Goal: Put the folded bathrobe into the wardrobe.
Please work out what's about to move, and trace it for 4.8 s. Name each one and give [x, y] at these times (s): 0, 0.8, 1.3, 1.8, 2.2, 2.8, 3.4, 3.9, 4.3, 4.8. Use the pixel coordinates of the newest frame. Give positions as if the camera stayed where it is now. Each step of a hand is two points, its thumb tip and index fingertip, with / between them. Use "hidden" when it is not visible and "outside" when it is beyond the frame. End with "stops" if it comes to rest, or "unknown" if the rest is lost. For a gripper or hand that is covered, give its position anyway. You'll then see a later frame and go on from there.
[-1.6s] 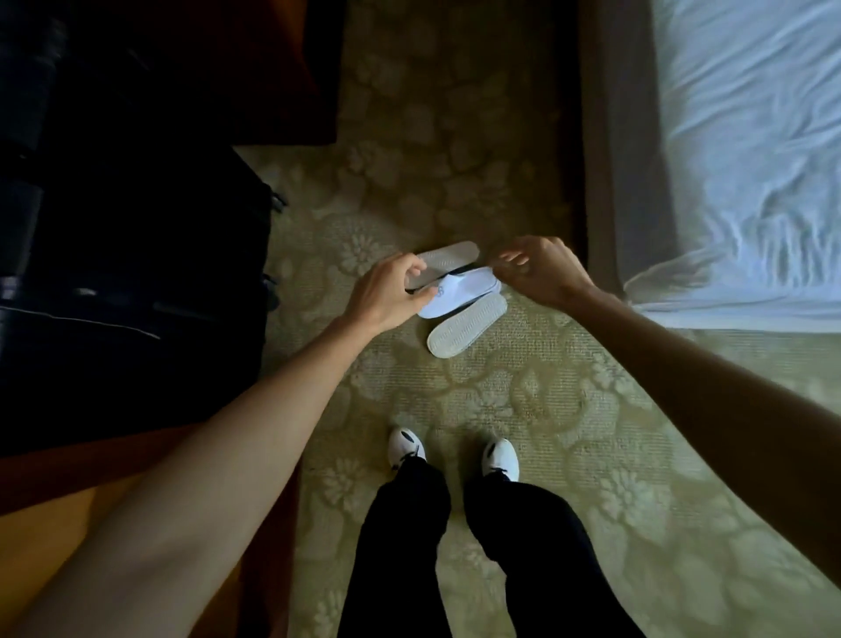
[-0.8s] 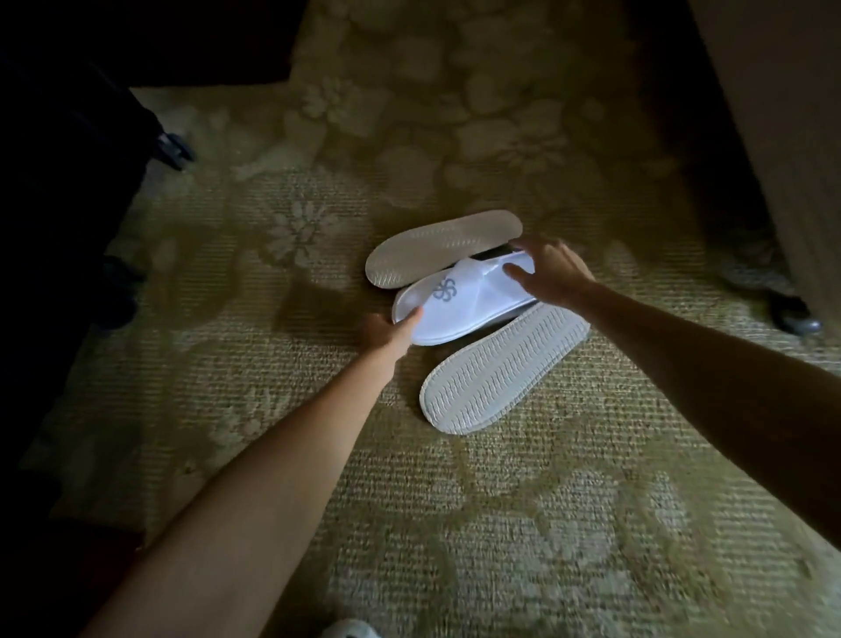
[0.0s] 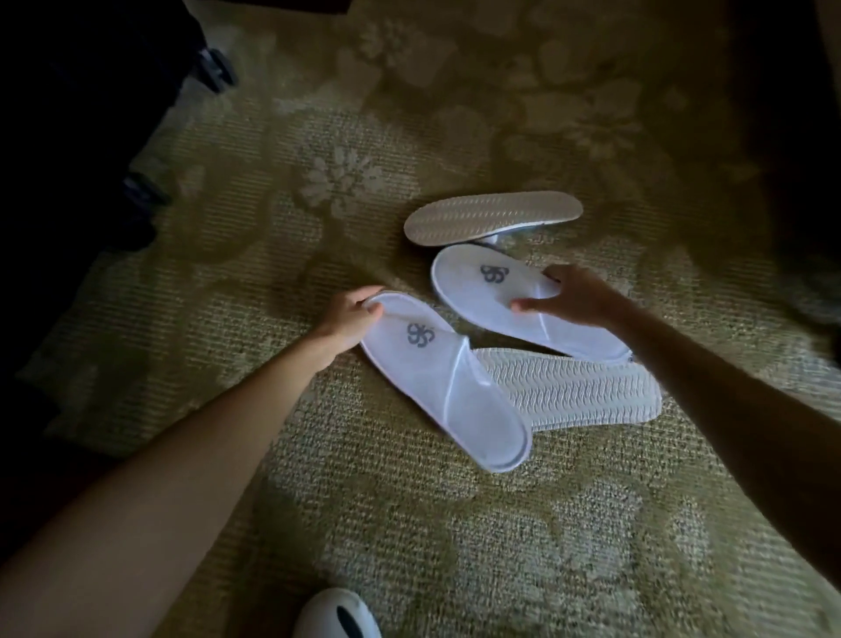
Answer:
white slipper with flower logo: [447, 381] [338, 407] [287, 469] [288, 474] [288, 474] [288, 474] [288, 474] [273, 506] [315, 548] hidden
white slipper with flower logo: [528, 303] [385, 354] [363, 393] [363, 393] [363, 393] [363, 393] [363, 393] [312, 390] [420, 495] hidden
white slipper with gray trim: [493, 216] [493, 216] [493, 216] [489, 224] [469, 209] [464, 255] [397, 280] [293, 451] [284, 419] hidden
white slipper with gray trim: [559, 389] [559, 389] [559, 389] [559, 389] [532, 355] [520, 362] [511, 342] [357, 397] [357, 394] hidden
left hand: [378, 306]/[378, 289] [322, 287]/[317, 303] [225, 406]/[213, 403] [471, 438]/[493, 354] [456, 362]/[446, 339] [460, 261]/[399, 229] [365, 250]/[349, 246] [237, 430]/[197, 438] [269, 398]/[283, 426] unknown
right hand: [512, 307]/[535, 296] [394, 328]/[403, 333] [427, 382]/[439, 347] [512, 272]/[518, 200] [492, 226]/[509, 219] [512, 330]/[538, 303] [496, 339]/[526, 328] [343, 396]/[387, 361] [335, 400]/[372, 376] unknown

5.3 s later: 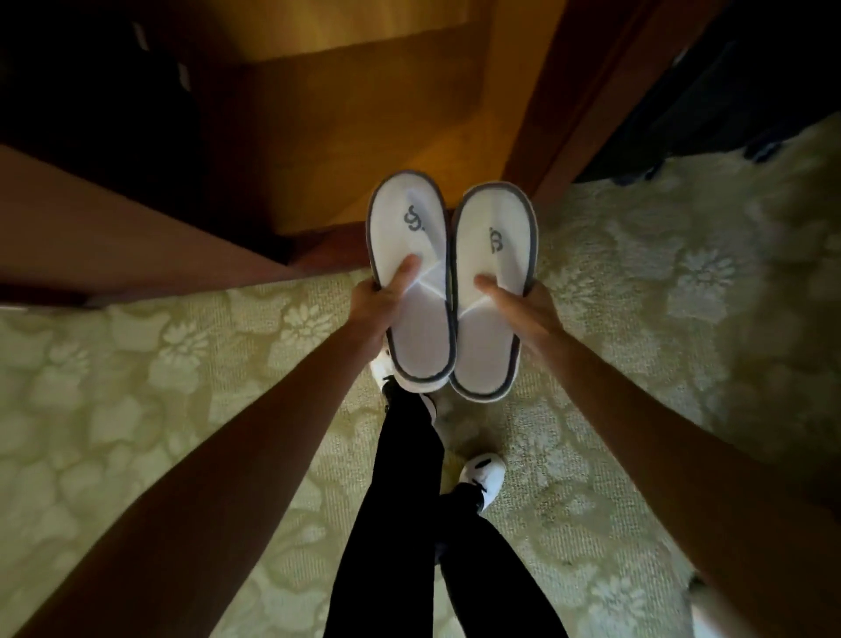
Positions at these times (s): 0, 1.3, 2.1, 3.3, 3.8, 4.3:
white slipper with flower logo: [419, 387] [401, 138] [375, 92] stops
white slipper with flower logo: hidden [443, 157] [435, 81] stops
white slipper with gray trim: [411, 276] [407, 108] [315, 122] [303, 111] stops
white slipper with gray trim: [491, 291] [441, 103] [357, 114] [349, 121] stops
left hand: [421, 261]/[412, 277] [403, 103]/[377, 93] [306, 113]/[293, 111] outside unknown
right hand: [473, 281]/[488, 276] [444, 95]/[471, 71] [352, 89]/[376, 89] outside unknown

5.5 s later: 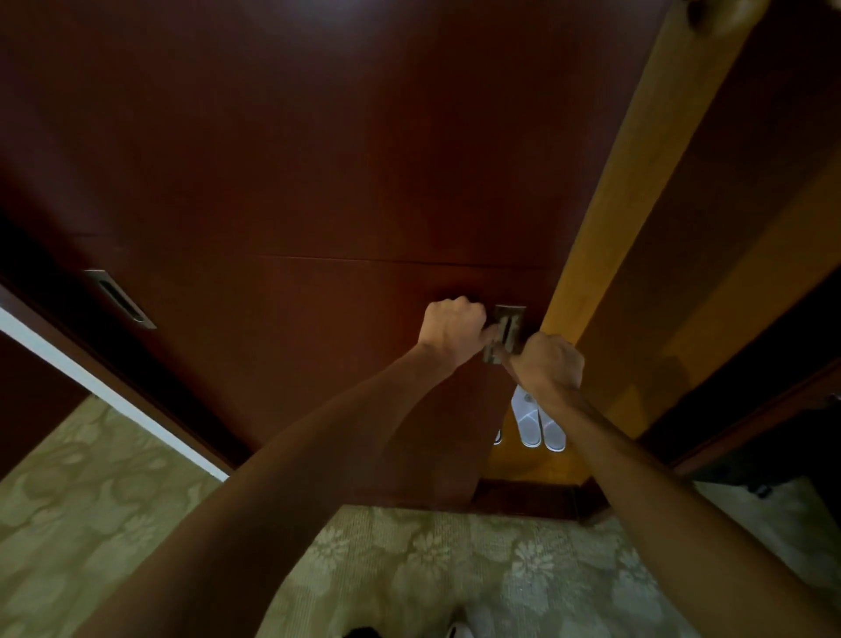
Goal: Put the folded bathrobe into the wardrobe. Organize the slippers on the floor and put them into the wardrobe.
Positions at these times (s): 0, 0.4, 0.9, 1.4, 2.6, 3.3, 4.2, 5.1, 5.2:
red-brown sliding wardrobe door: [394, 263] [365, 263] [281, 255] [281, 258] [537, 276] stops
red-brown sliding wardrobe door: [151, 243] [151, 243] [151, 243] [157, 243] [318, 245] [393, 250] [399, 231] hidden hidden
left hand: [495, 316]/[473, 326] [294, 304]/[279, 326] [101, 310]/[91, 314] [121, 291]/[107, 303] [292, 304]/[275, 312] [369, 307]/[347, 313] [401, 360]/[382, 377] outside outside
right hand: [495, 341]/[530, 363] [304, 325]/[328, 347] [143, 300]/[166, 326] [164, 296]/[177, 327] [324, 307]/[338, 344] [403, 312]/[422, 350] [422, 342]/[433, 380] outside outside

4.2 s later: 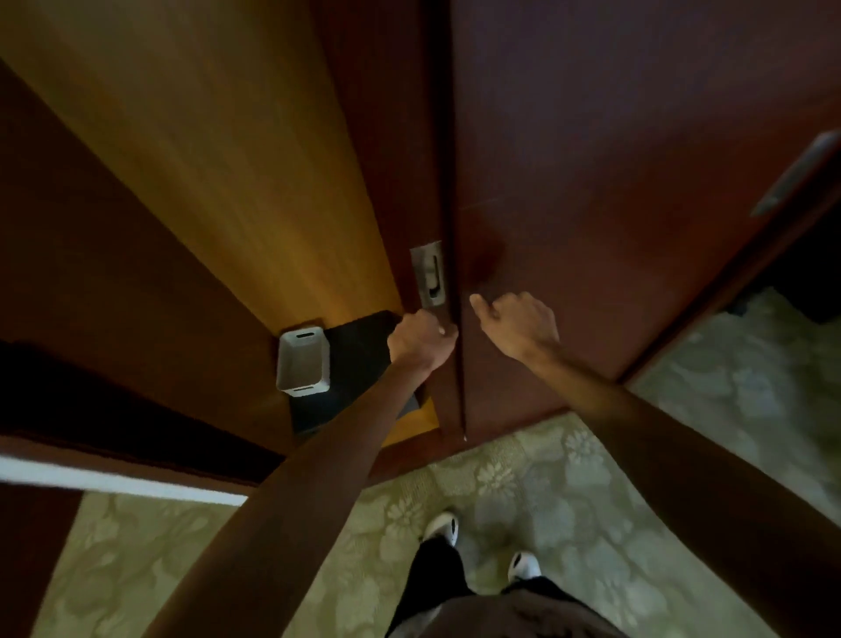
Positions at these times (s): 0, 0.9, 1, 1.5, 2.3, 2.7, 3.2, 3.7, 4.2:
left hand: [456, 321]/[442, 346] outside outside outside unknown
right hand: [478, 294]/[497, 329] outside outside outside unknown

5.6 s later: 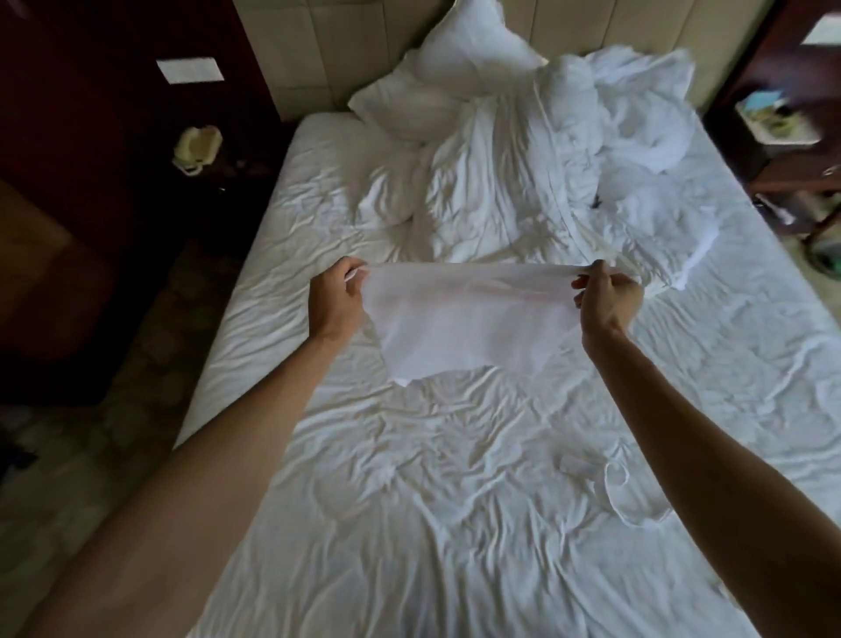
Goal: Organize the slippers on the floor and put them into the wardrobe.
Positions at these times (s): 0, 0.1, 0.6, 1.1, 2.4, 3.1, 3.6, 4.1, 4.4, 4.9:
white mesh laundry bag with pink zipper: [470, 318] [451, 307] [438, 377] [437, 478] [435, 420] [441, 466] [441, 470] [445, 466] [472, 461] [482, 461]
left hand: [360, 274]/[365, 274] [330, 248]/[337, 249] [331, 374]/[336, 374] [364, 554]/[366, 556] [357, 350]/[353, 357] [367, 522]/[365, 516] [367, 436]/[355, 455] [379, 430]/[368, 445] [469, 412]/[466, 423] [456, 413]/[434, 412]
right hand: [595, 269]/[574, 282] [582, 248]/[559, 263] [541, 378]/[525, 393] [524, 559]/[520, 581] [469, 329]/[479, 340] [513, 496]/[516, 493] [350, 515]/[379, 507] [379, 492]/[384, 498] [480, 477]/[487, 493] [509, 438]/[526, 444]

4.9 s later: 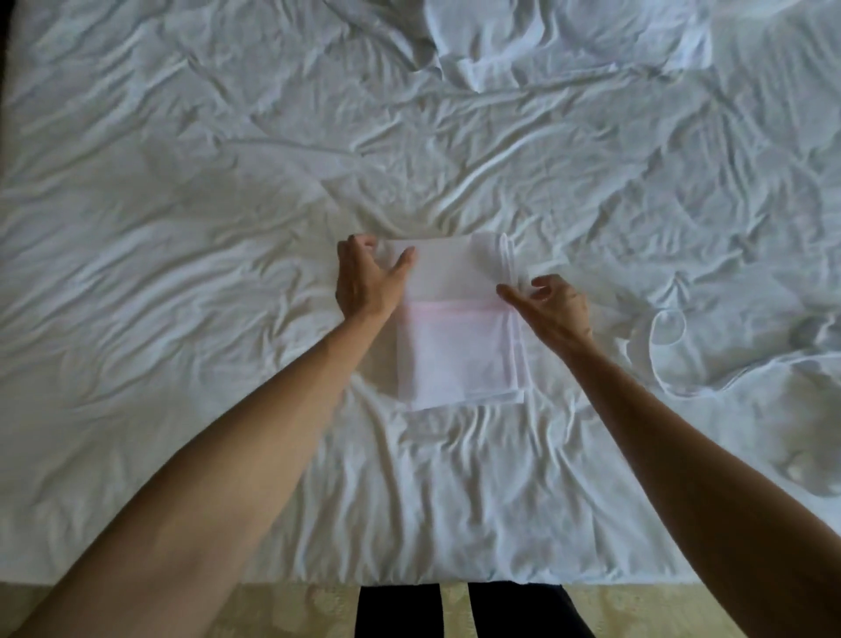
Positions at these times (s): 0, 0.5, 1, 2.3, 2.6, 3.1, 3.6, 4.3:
white mesh laundry bag with pink zipper: [459, 320] [454, 333] [456, 379] outside hidden hidden hidden outside
left hand: [413, 250]/[378, 251] [395, 301]/[387, 288] [393, 396]/[400, 388] outside unknown
right hand: [503, 286]/[529, 293] [504, 283]/[507, 271] [510, 403]/[495, 386] outside unknown

